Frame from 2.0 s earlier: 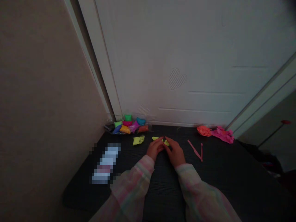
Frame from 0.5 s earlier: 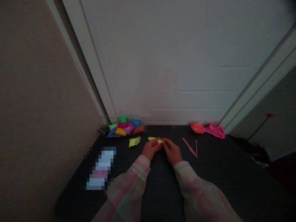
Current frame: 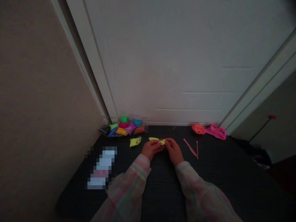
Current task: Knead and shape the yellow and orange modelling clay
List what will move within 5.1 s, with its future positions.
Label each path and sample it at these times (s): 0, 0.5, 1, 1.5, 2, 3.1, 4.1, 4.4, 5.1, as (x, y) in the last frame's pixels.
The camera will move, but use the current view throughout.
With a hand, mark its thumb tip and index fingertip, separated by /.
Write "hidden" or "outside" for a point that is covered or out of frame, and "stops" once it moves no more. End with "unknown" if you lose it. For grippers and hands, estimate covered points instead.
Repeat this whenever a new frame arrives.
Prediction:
small lump of yellow clay: (162, 142) (161, 143) (161, 143) (159, 143) (159, 143) (151, 145) (153, 146) (160, 141) (162, 140)
left hand: (162, 144)/(162, 142) (162, 144)/(161, 140) (163, 145)/(163, 140) (161, 142)/(159, 141) (161, 143)/(160, 140) (150, 135)/(152, 146) (153, 137)/(155, 135) (152, 138)/(154, 135) (151, 144)/(155, 138)
right hand: (165, 141)/(164, 140) (164, 143)/(160, 140) (167, 141)/(164, 139) (164, 144)/(161, 140) (162, 144)/(161, 140) (162, 146)/(159, 144) (153, 150)/(153, 144) (159, 144)/(161, 142) (162, 141)/(163, 140)

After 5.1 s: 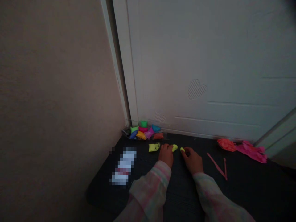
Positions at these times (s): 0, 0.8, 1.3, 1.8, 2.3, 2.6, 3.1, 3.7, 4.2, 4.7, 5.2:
yellow clay packet: (154, 147) (154, 147) (154, 147) (154, 147) (154, 147) (154, 147) (154, 147) (154, 147) (154, 147) (157, 149) (160, 150)
left hand: (171, 152)/(175, 147) (153, 141)/(150, 135) (152, 140)/(150, 139) (144, 139)/(141, 133) (141, 139)/(133, 131) (144, 140)/(142, 134) (145, 140)/(141, 133) (143, 139)/(139, 132) (142, 138)/(136, 131) (163, 145)/(162, 136) (166, 152)/(166, 145)

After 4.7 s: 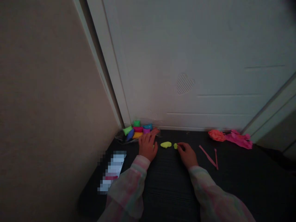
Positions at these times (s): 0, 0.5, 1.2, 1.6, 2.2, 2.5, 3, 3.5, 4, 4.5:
larger piece of yellow clay: (166, 144) (166, 144) (166, 144) (167, 143) (168, 145) (167, 145) (167, 146) (167, 147) (164, 148) (159, 149)
yellow clay packet: (151, 148) (153, 148) (145, 147) stops
left hand: (155, 143)/(154, 134) (159, 150)/(159, 143) (162, 149)/(164, 140) (165, 149)/(169, 144) (168, 151)/(168, 144) (167, 151)/(168, 144) (166, 150)/(167, 145) (169, 150)/(167, 148) (165, 143)/(167, 141) (160, 137)/(160, 147)

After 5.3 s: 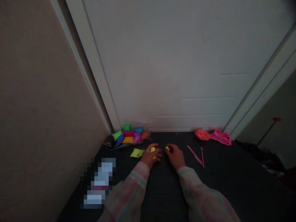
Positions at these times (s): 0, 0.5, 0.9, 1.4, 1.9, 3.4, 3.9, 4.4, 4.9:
left hand: (159, 150)/(157, 145) (152, 143)/(154, 152) (152, 143)/(153, 153) (154, 144)/(155, 152) (156, 151)/(155, 147) (157, 147)/(156, 149) (157, 147)/(159, 151) (158, 150)/(159, 150) (159, 153)/(158, 150)

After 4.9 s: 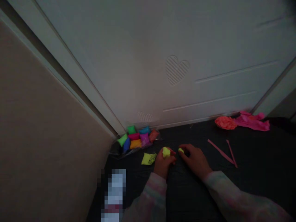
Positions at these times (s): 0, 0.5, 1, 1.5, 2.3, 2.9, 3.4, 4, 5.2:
larger piece of yellow clay: (166, 152) (165, 151) (164, 153) (164, 153) (168, 155) (170, 159) (173, 160) hidden (164, 155)
small piece of yellow clay: hidden hidden hidden hidden hidden hidden (180, 155) (181, 161) (187, 161)
left hand: (172, 155)/(171, 152) (171, 150)/(171, 150) (172, 149)/(168, 156) (172, 149)/(170, 157) (172, 153)/(171, 157) (171, 156)/(173, 157) unknown
right hand: (179, 151)/(177, 148) (181, 150)/(178, 146) (181, 150)/(178, 147) (180, 151)/(178, 147) (172, 164)/(168, 152) (173, 165)/(170, 157) (182, 152)/(178, 148) (174, 161)/(174, 163) (180, 163)/(182, 157)

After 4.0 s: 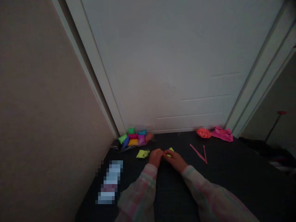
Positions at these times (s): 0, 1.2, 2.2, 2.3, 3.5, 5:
larger piece of yellow clay: hidden (157, 151) (156, 154) (155, 153) (152, 156) (159, 153)
small piece of yellow clay: (168, 155) (173, 155) (181, 152) (181, 153) (180, 153) (174, 151)
left hand: (162, 151)/(161, 156) (162, 151)/(163, 149) (155, 143)/(156, 154) (153, 143)/(155, 153) (153, 145)/(151, 152) (160, 151)/(159, 152)
right hand: (164, 155)/(163, 157) (168, 157)/(170, 153) (179, 145)/(182, 150) (179, 146)/(181, 150) (178, 146)/(180, 150) (174, 146)/(176, 152)

